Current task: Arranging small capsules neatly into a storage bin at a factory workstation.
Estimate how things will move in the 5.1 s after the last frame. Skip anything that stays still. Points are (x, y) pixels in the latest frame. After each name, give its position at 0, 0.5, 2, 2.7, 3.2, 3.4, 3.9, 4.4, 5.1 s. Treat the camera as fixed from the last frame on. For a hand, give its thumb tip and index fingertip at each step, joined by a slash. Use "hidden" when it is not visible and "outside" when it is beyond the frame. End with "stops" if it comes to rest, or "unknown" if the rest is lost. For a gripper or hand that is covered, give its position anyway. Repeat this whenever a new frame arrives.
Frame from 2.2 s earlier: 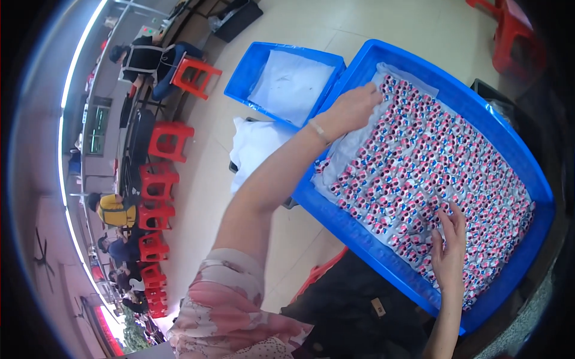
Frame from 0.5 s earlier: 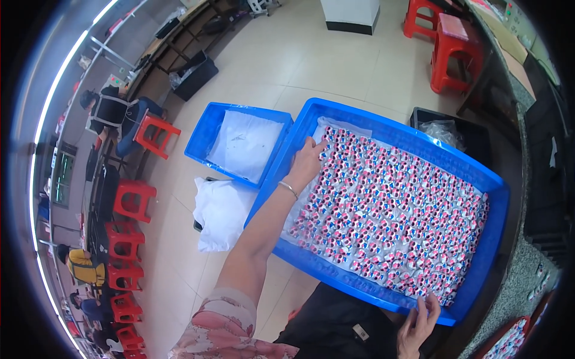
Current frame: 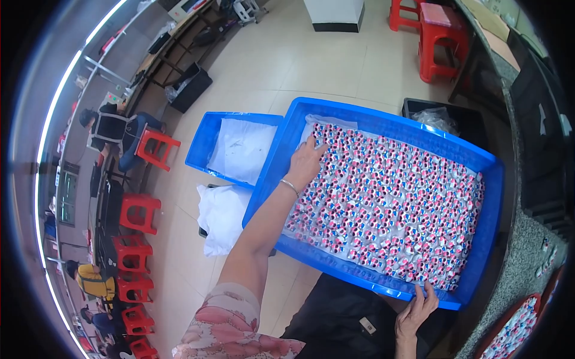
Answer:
left hand: (313, 159)/(327, 147) (324, 156)/(338, 146) (370, 175)/(388, 169) (385, 181)/(408, 177) (403, 185)/(426, 180) (405, 188)/(428, 183) (423, 194)/(442, 192) (434, 198)/(454, 199) (456, 215)/(470, 218)
right hand: (415, 299)/(419, 287) (410, 299)/(413, 289) (403, 299)/(407, 288) stops

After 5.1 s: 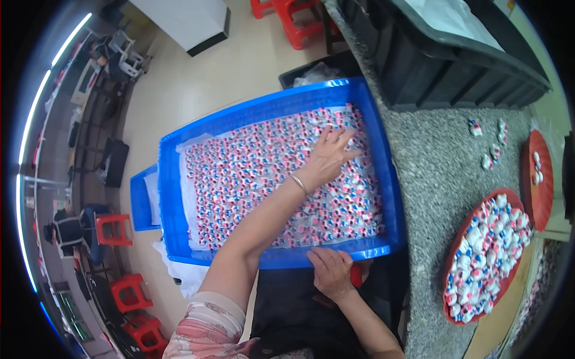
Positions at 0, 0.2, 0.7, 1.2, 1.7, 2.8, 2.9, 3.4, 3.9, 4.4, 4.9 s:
handful of white, pink and blue capsules: hidden hidden hidden hidden hidden (503, 256) (506, 254) (508, 231) (441, 244) (276, 186) (242, 189)
white, pink and blue capsule: hidden hidden hidden hidden hidden (531, 239) (539, 243) (553, 235) (469, 286) (179, 209) (184, 194)
left hand: (339, 155)/(359, 149) (342, 163)/(352, 151) (485, 281)/(512, 249) (515, 236)/(512, 220) (508, 243)/(508, 216) (541, 222)/(534, 222) (548, 219)/(540, 220) (557, 215)/(555, 216) (494, 237)/(495, 221) (193, 173)/(197, 162) (193, 191)/(193, 177)
right hand: (316, 262)/(309, 251) (314, 275)/(310, 261) (496, 272)/(525, 253) (518, 214)/(512, 205) (505, 241)/(514, 222) (532, 232)/(525, 221) (531, 233)/(523, 221) (523, 228)/(520, 211) (473, 211)/(457, 179) (271, 170)/(258, 169) (250, 167)/(231, 163)

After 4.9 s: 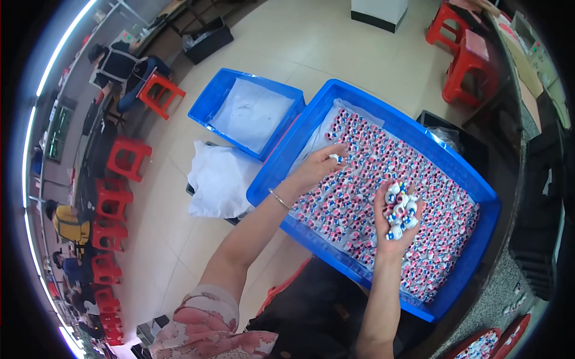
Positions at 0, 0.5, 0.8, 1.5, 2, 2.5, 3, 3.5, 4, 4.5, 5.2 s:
handful of white, pink and blue capsules: (400, 210) (387, 235) (379, 231) (367, 219) (367, 221) (369, 225) (361, 232) (365, 230) (358, 238) (361, 229) (361, 237)
white, pink and blue capsule: (338, 159) (321, 146) (322, 140) (329, 140) hidden hidden hidden hidden hidden hidden hidden
white, pink and blue capsule: hidden hidden hidden (356, 198) (323, 150) (322, 151) (321, 151) hidden hidden hidden hidden
white, pink and blue capsule: hidden hidden hidden hidden hidden hidden (359, 208) (315, 158) (318, 160) hidden hidden
white, pink and blue capsule: hidden hidden hidden hidden hidden hidden hidden hidden (361, 221) (320, 163) (311, 163)
left hand: (341, 161)/(347, 146) (321, 155)/(324, 146) (324, 149)/(325, 144) (355, 197)/(364, 183) (324, 159)/(329, 150) (333, 170)/(339, 153) (351, 212)/(365, 206) (318, 165)/(315, 154) (359, 230)/(369, 221) (322, 177)/(329, 166) (311, 174)/(314, 156)
right hand: (421, 202)/(413, 185) (408, 221)/(397, 209) (399, 217)/(388, 207) (385, 206)/(373, 196) (386, 206)/(374, 197) (387, 209)/(374, 201) (376, 211)/(361, 206) (381, 211)/(368, 204) (370, 214)/(357, 208) (379, 210)/(364, 201) (381, 216)/(365, 208)

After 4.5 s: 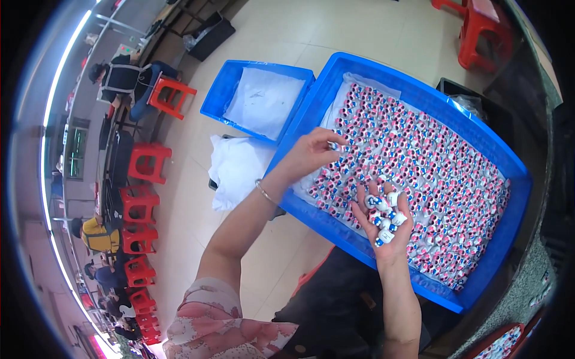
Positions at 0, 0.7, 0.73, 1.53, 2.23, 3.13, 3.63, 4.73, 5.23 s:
white, pink and blue capsule: (334, 145) (328, 146) (328, 146) (324, 153) hidden hidden hidden hidden hidden
white, pink and blue capsule: hidden hidden hidden (373, 211) (322, 153) hidden hidden hidden hidden
left hand: (339, 160)/(345, 148) (329, 157)/(331, 137) (329, 158)/(332, 138) (367, 214)/(381, 201) (317, 164)/(322, 150) (308, 173)/(313, 165) (360, 232)/(362, 212) (338, 210)/(342, 194) (364, 215)/(379, 200)
right hand: (404, 193)/(386, 184) (406, 199)/(389, 191) (406, 199)/(389, 191) (394, 200)/(379, 195) unknown

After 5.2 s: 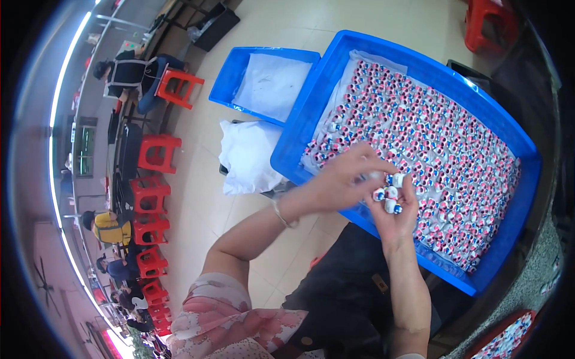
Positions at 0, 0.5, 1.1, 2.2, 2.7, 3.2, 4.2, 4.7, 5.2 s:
handful of white, pink and blue capsules: (391, 193) (394, 197) (378, 191) (371, 203) stops
white, pink and blue capsule: (388, 179) (317, 157) hidden hidden hidden hidden hidden hidden hidden
white, pink and blue capsule: (398, 180) (400, 182) (382, 177) (325, 130) stops
white, pink and blue capsule: hidden (384, 198) (368, 195) (361, 202) stops
white, pink and blue capsule: hidden (398, 210) (383, 205) (377, 211) stops
left hand: (373, 186)/(388, 169) (315, 166)/(309, 158) (350, 173)/(352, 152) (325, 138)/(328, 128) (328, 135)/(330, 126) (327, 135)/(339, 132) (319, 135)/(330, 124) (323, 141)/(325, 132) (330, 138)/(330, 129)
right hand: (411, 178)/(394, 171) (412, 177)/(396, 170) (397, 174)/(376, 166) (386, 174)/(359, 171) stops

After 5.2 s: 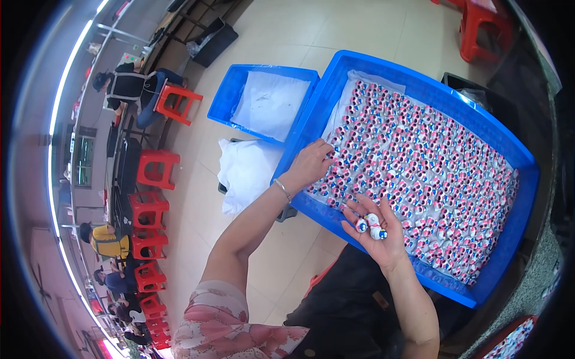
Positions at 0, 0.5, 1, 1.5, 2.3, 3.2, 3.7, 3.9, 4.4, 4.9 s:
handful of white, pink and blue capsules: (372, 227) (373, 218) (383, 213) (380, 220) (402, 199) hidden hidden hidden hidden hidden
white, pink and blue capsule: (372, 220) (375, 210) (368, 132) (357, 75) (357, 82) (356, 79) hidden hidden hidden hidden
white, pink and blue capsule: (362, 226) (365, 217) (375, 211) (376, 215) (403, 189) (413, 177) (356, 94) (357, 83) stops
white, pink and blue capsule: (378, 234) (379, 225) (388, 216) (385, 224) (408, 204) (395, 198) (389, 195) (388, 194) (392, 192) (398, 180)
left hand: (331, 160)/(331, 151) (337, 157)/(335, 147) (377, 187)/(388, 179) (349, 86)/(353, 81) (346, 84)/(348, 84) (402, 187)/(413, 178) (356, 105)/(358, 91) (346, 95)/(355, 88) (346, 94)/(352, 90) (396, 172)/(407, 163)
right hand: (386, 198)/(358, 196) (391, 193)/(364, 186) (398, 185)/(373, 179) (398, 189)/(365, 189) (425, 174)/(397, 161) (417, 168)/(393, 159) (412, 178)/(385, 174) (412, 177)/(384, 174) (416, 177)/(390, 172) (424, 171)/(395, 165)

